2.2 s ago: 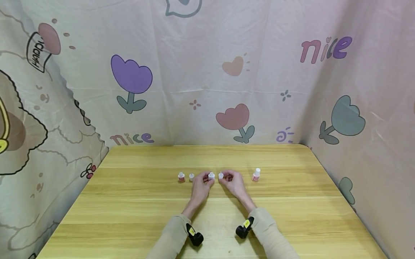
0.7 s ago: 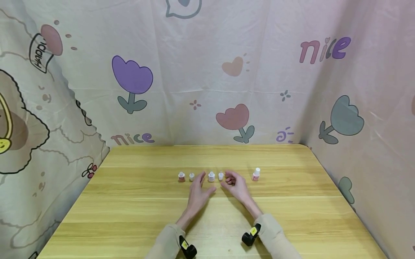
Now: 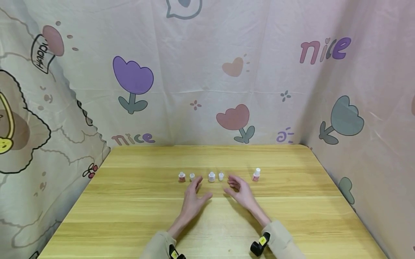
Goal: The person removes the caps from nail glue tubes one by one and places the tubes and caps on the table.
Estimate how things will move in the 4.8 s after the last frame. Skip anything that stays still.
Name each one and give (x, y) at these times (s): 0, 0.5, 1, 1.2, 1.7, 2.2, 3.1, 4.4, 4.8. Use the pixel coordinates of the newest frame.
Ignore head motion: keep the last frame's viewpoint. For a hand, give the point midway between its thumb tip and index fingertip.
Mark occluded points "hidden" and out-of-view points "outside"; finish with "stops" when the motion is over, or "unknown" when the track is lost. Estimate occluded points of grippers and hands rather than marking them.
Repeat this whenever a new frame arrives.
small pink nail glue bottle with white cap: (257, 175) (257, 175) (257, 175) (257, 175) (257, 175) (257, 174) (256, 178) (218, 194) (218, 195)
left hand: (202, 187) (204, 191) (218, 191) (226, 187) (244, 179) (253, 177) (253, 182) (215, 201) (216, 201)
right hand: (223, 184) (230, 187) (254, 185) (263, 184) (272, 184) (274, 186) (271, 187) (241, 191) (234, 192)

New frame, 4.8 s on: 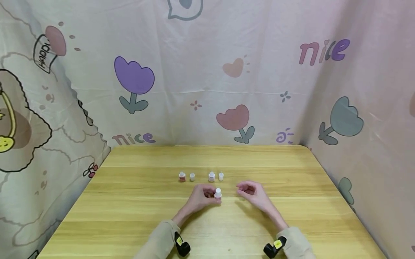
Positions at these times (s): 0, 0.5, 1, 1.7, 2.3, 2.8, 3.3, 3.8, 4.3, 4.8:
right hand: (234, 192) (219, 192) (215, 194) (213, 196) stops

